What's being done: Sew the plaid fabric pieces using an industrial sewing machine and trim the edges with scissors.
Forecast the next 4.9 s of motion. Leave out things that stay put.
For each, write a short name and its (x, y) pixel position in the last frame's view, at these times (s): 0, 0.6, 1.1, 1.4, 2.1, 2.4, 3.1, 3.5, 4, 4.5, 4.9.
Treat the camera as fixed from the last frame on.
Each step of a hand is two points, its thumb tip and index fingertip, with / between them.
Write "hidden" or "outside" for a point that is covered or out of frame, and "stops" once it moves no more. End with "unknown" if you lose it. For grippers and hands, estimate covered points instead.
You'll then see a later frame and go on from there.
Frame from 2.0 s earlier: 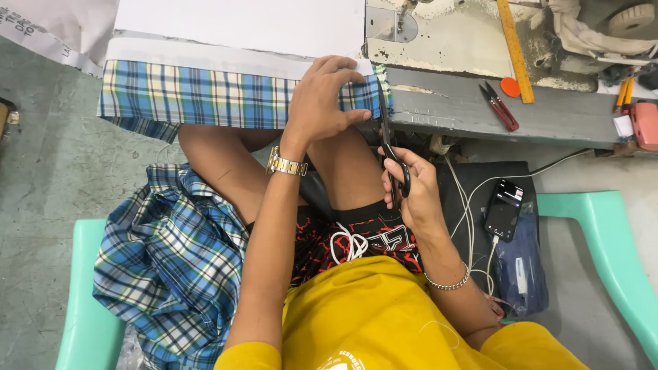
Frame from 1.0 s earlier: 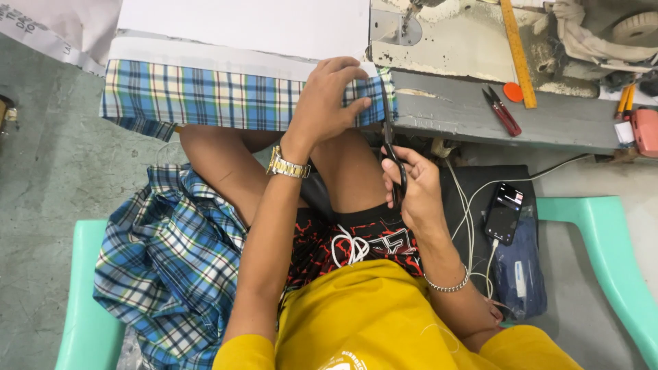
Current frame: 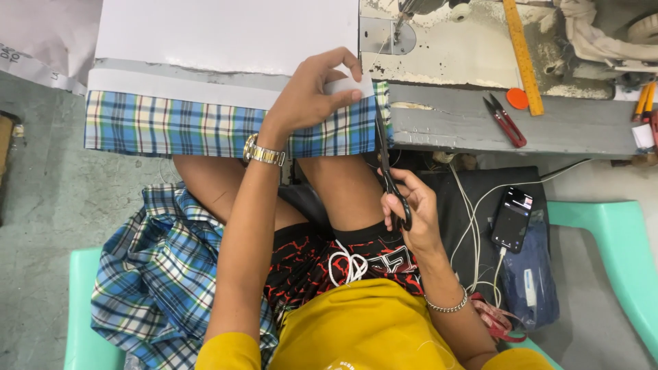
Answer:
large black scissors: (387, 169) (383, 163) (382, 165) (382, 164) (381, 162) (381, 161) stops
left hand: (368, 87)/(358, 82) (364, 95)/(363, 94) (362, 95)/(364, 96) (362, 98)/(364, 97) (364, 100)/(365, 99) stops
right hand: (387, 196)/(381, 171) (381, 186)/(376, 165) (378, 190)/(377, 166) (378, 188)/(376, 165) (377, 186)/(376, 162) stops

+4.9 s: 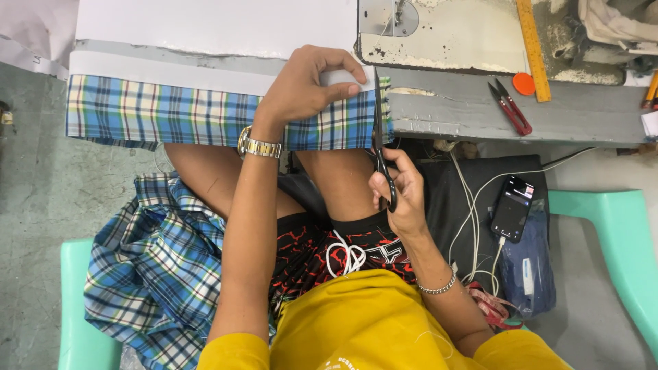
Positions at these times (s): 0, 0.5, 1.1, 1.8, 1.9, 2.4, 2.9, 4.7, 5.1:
blue plaid fabric strip with white band: (223, 108) (222, 107) (221, 108) (221, 108) (222, 108) (222, 108) (220, 106) (239, 119) (226, 113)
large black scissors: (379, 145) (378, 145) (377, 142) (377, 140) (376, 141) (376, 139) (392, 148) (420, 152) (418, 148)
left hand: (365, 88)/(363, 86) (364, 86)/(363, 84) (364, 93)/(364, 87) (363, 95)/(363, 89) (362, 94)/(364, 88) (362, 95)/(364, 88) (362, 91)/(363, 86) (358, 89)/(366, 81) (352, 84)/(361, 75)
right hand: (374, 174)/(377, 156) (370, 177)/(375, 157) (374, 171)/(377, 155) (370, 172)/(375, 153) (370, 171)/(376, 155) (369, 169)/(374, 153) (379, 179)/(385, 152) (398, 169)/(424, 145) (384, 140)/(389, 124)

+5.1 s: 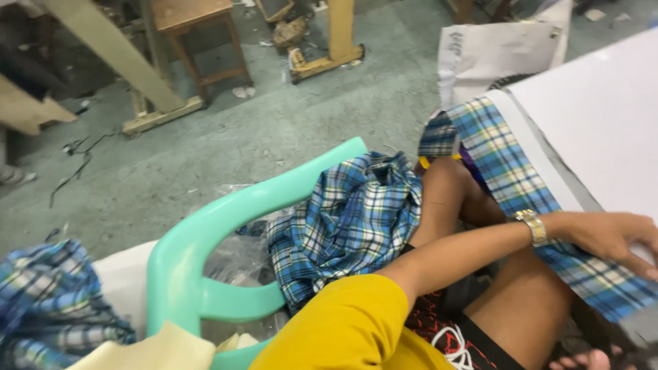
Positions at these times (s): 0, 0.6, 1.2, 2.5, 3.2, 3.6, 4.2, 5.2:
blue plaid fabric strip with white band: (524, 190) (546, 206) (564, 196) (559, 193) stops
large black scissors: outside outside (611, 337) stops
left hand: (654, 279)/outside outside outside outside outside outside stops
right hand: (582, 334)/(597, 332) (582, 360)/outside (579, 338)/(603, 345) (577, 342)/(596, 350) (583, 345)/(601, 349) (582, 344)/(598, 349) (578, 342)/(594, 347) (581, 347)/(596, 350)

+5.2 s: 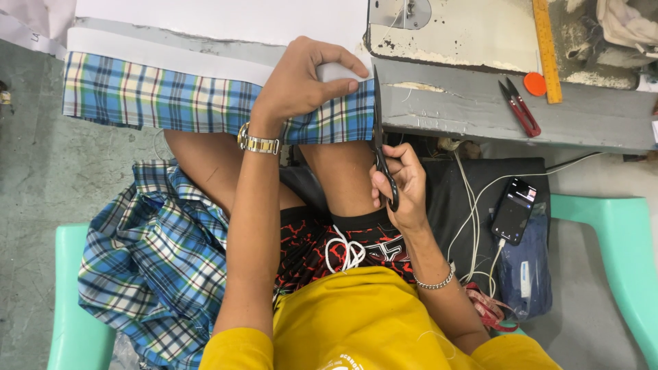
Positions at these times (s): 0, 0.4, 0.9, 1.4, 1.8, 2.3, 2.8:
blue plaid fabric strip with white band: (218, 97) (219, 96) (219, 96) (219, 97) (242, 105) (244, 155) (300, 133)
large black scissors: (378, 143) (378, 143) (378, 145) (425, 145) (458, 160) (556, 133) (572, 91)
left hand: (361, 84)/(366, 77) (360, 85)/(366, 78) (360, 86)/(365, 79) (366, 83)/(366, 79) (422, 122)/(428, 121) (427, 141)/(440, 140) (387, 2)/(401, 6)
right hand: (374, 172)/(384, 157) (373, 174)/(383, 156) (370, 174)/(381, 158) (417, 181)/(422, 158) (445, 192)/(463, 168) (538, 162)/(559, 144) (565, 117)/(578, 109)

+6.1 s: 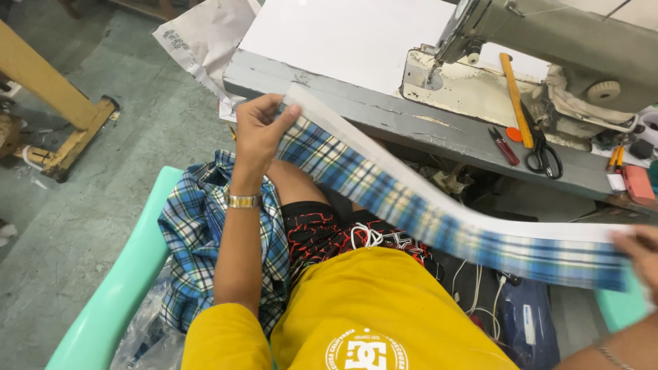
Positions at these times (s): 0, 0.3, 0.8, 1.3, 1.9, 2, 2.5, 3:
blue plaid fabric strip with white band: (437, 214) (409, 222) (419, 226) (434, 230) (428, 224) (423, 224) (417, 230) (417, 234)
red-handled thread snips: (504, 146) (504, 146) (504, 146) (504, 146) (503, 157) (483, 188) (455, 220) (442, 225)
left hand: (306, 109)/(306, 107) (420, 187)/(419, 178) (420, 182)/(421, 181) (420, 179)/(426, 192) (409, 199)/(423, 205) (414, 188)/(419, 197) (418, 191)/(422, 205) (423, 194)/(425, 206)
right hand: (583, 232)/(579, 225) (447, 228)/(458, 181) (433, 217)/(439, 228) (490, 183)/(485, 178) (508, 145)/(507, 167) (488, 177)/(480, 191) (438, 222)/(442, 221) (429, 229)/(432, 229)

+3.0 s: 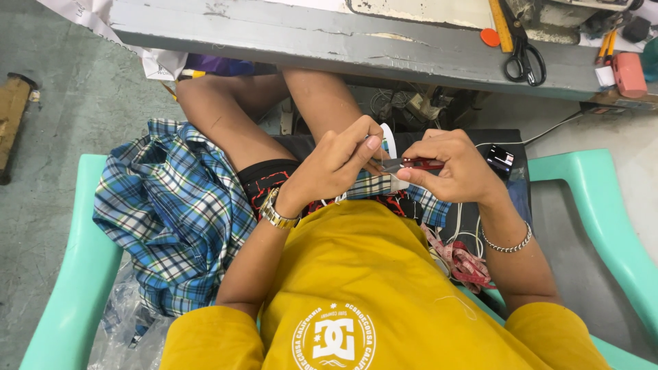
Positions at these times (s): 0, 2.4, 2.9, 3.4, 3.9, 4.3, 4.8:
blue plaid fabric strip with white band: (380, 186) (570, 164) (502, 113) (329, 43) (299, 1) (291, 3) outside
red-handled thread snips: (413, 164) hidden hidden (498, 48) (424, 59) (462, 15) (477, 2)
left hand: (380, 137)/(386, 150) (456, 242)/(465, 181) (383, 193)/(391, 193) (101, 12)/outside outside outside outside

